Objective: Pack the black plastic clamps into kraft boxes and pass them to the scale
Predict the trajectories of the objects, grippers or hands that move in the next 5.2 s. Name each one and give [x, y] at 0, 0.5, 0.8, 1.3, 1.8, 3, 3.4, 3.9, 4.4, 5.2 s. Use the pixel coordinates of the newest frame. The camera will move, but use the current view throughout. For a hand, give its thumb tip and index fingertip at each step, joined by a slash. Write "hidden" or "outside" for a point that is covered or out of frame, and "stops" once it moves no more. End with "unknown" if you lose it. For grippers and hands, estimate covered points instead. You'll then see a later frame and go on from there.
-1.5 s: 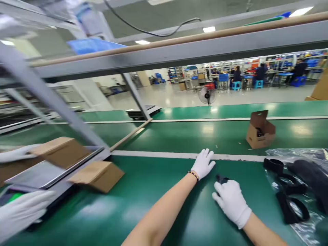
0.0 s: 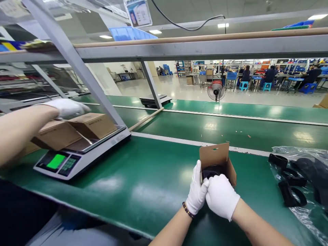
kraft cardboard box: [217, 171] [216, 182] [217, 183] [217, 185] [216, 183] [215, 181] [215, 184] [215, 184] [176, 172] [123, 160]
black plastic clamp: [278, 161] [278, 161] [278, 161] [278, 161] [278, 161] [278, 161] [278, 161] [278, 161] [278, 161] [231, 169]
left hand: [208, 181]/[199, 162] [200, 182]/[203, 166] [209, 183]/[208, 170] [213, 202]/[216, 177] [206, 188]/[213, 178] [207, 188]/[202, 168] [209, 189]/[205, 168] [205, 185]/[202, 167] [193, 175]/[193, 165] [217, 167]/[213, 157]
right hand: [207, 189]/[207, 186] [235, 178]/[235, 164] [226, 181]/[235, 164] [223, 204]/[225, 177] [226, 198]/[221, 192] [217, 195]/[213, 188] [217, 201]/[213, 197] [226, 184]/[229, 169] [222, 184]/[219, 177] [234, 170]/[232, 163]

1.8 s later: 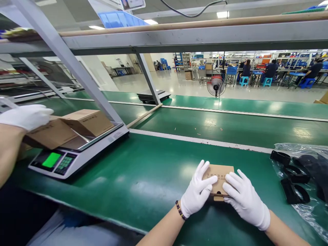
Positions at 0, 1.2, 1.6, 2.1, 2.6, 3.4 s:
kraft cardboard box: [219, 182] [217, 180] [218, 183] [218, 183] [177, 170] [121, 158]
black plastic clamp: [280, 158] [280, 158] [280, 158] [280, 158] [280, 158] [233, 167]
left hand: [208, 187]/[215, 177] [209, 187]/[204, 166] [211, 188]/[206, 166] [207, 184]/[204, 165] [194, 173]/[194, 163] [219, 164]/[214, 155]
right hand: [229, 197]/[224, 191] [220, 195]/[216, 188] [220, 201]/[216, 196] [228, 183]/[232, 167] [224, 182]/[221, 175] [236, 168]/[234, 160]

